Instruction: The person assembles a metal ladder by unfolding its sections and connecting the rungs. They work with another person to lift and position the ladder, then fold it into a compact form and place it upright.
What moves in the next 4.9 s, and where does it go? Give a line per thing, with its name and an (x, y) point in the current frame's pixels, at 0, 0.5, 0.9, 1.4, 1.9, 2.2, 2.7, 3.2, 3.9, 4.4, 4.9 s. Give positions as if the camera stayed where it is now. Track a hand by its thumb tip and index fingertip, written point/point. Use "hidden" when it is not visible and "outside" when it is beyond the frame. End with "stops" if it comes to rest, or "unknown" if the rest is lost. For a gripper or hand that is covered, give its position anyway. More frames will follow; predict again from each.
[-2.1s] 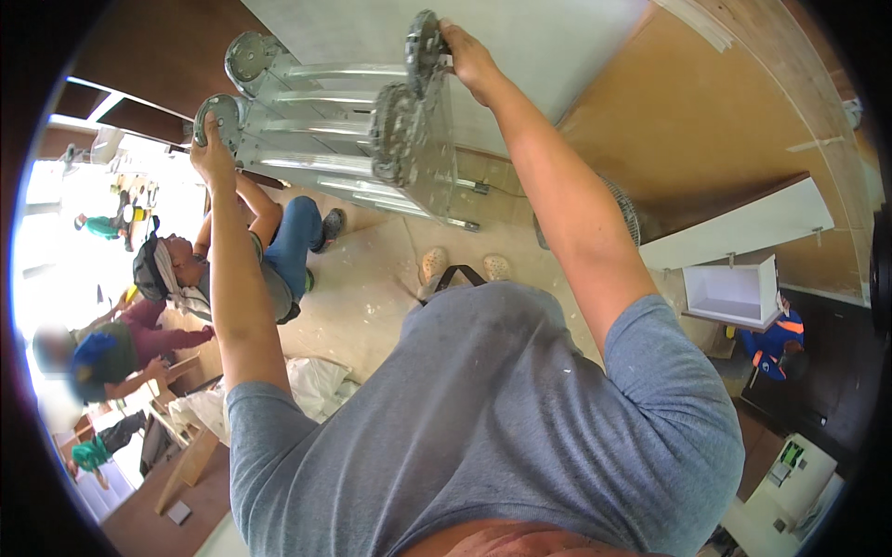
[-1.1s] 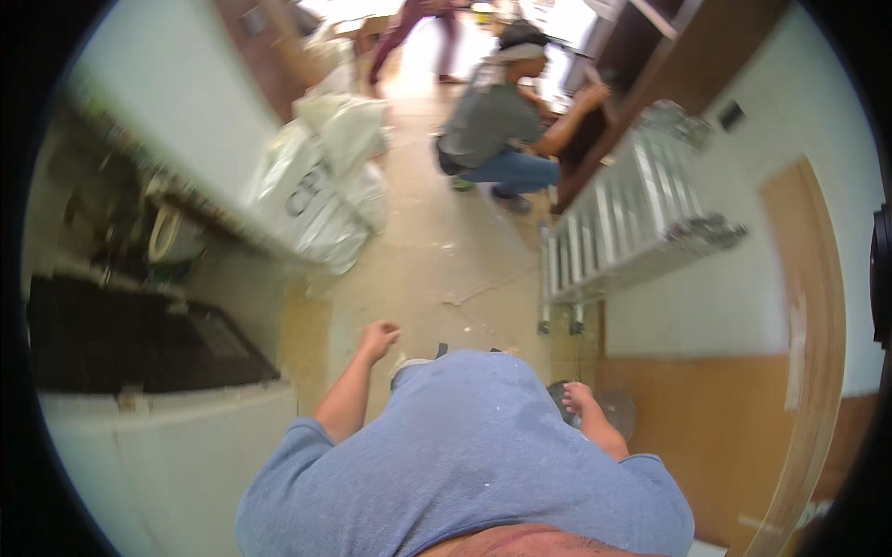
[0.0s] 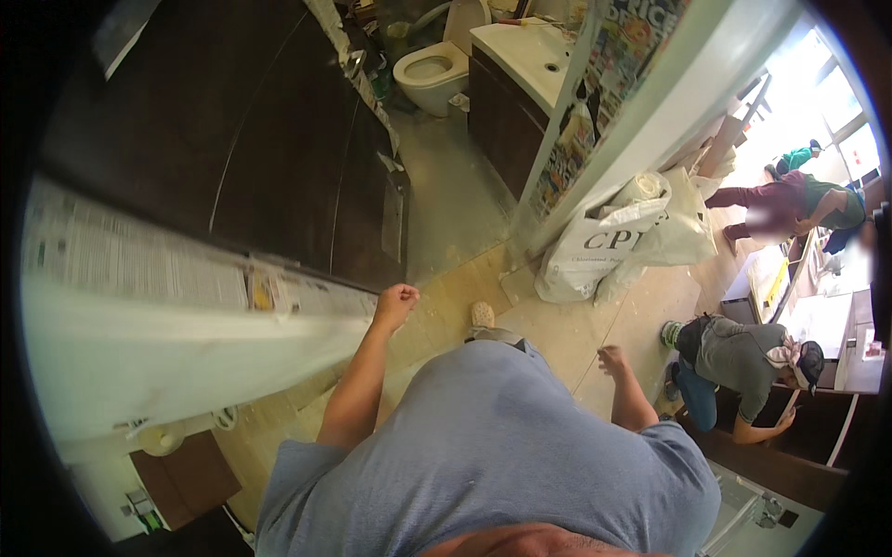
left hand: (416, 296)/(416, 294) (430, 157)/(432, 160) (524, 45)/(528, 50) (575, 26)/(578, 32) (573, 32)/(576, 39) (573, 65)/(578, 73) (560, 47)/(567, 53) (578, 75)/(579, 78) (572, 39)/(591, 32) (568, 34)/(577, 34) (542, 113)/(541, 114)
right hand: (594, 350)/(594, 349) (490, 138)/(488, 138) (530, 92)/(528, 92) (559, 73)/(558, 73) (576, 59)/(573, 59) (562, 53)/(566, 59) (576, 57)/(572, 61) (572, 61)/(571, 65) (553, 77)/(557, 77) (475, 173)/(464, 180) (427, 246)/(431, 250)

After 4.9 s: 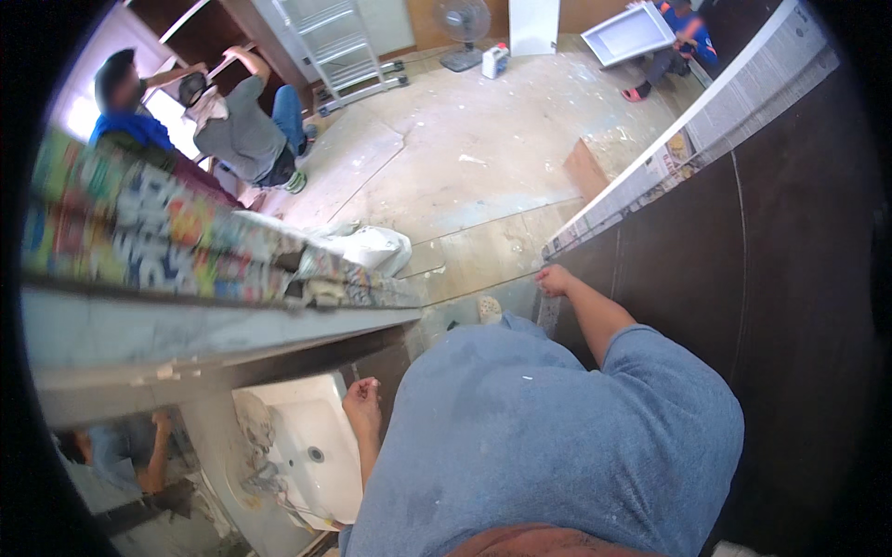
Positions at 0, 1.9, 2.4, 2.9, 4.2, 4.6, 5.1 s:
left hand: (374, 383)/(374, 383) (510, 47)/(501, 54) (561, 31)/(554, 32) (675, 58)/(672, 60) (804, 87)/(805, 84) (802, 102)/(802, 101) (802, 98)/(806, 105)
right hand: (538, 286)/(535, 283) (655, 141)/(653, 142) (663, 139)/(659, 141) (670, 127)/(668, 129) (729, 137)/(728, 136) (754, 139)/(754, 139) (724, 103)/(722, 105)

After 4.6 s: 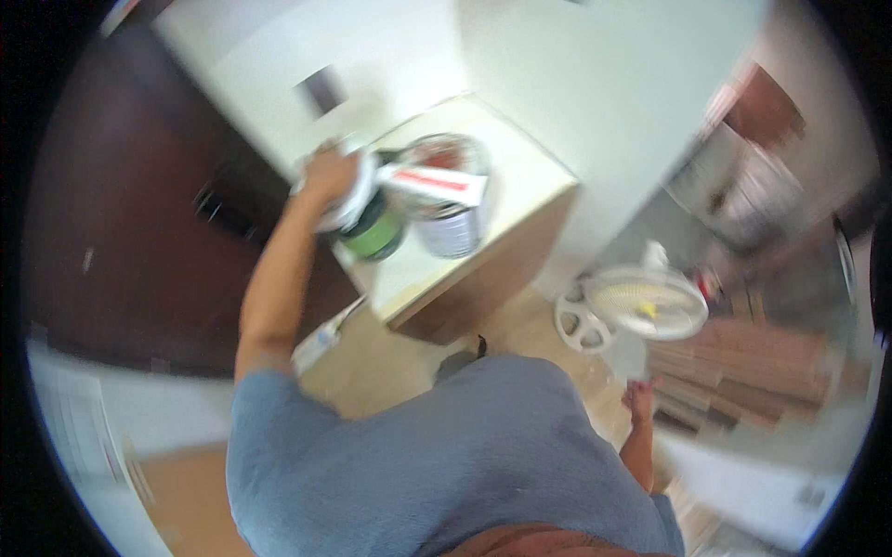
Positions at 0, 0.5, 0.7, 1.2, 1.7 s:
left hand: (353, 153)/(329, 141) (345, 152)/(349, 128) (388, 156)/(391, 129) (487, 197)/(479, 168) (687, 304)/(669, 279)
right hand: (630, 383)/(629, 384) (530, 432)/(529, 431) (505, 460)/(500, 461) (556, 466)/(556, 464) (551, 499)/(549, 498)

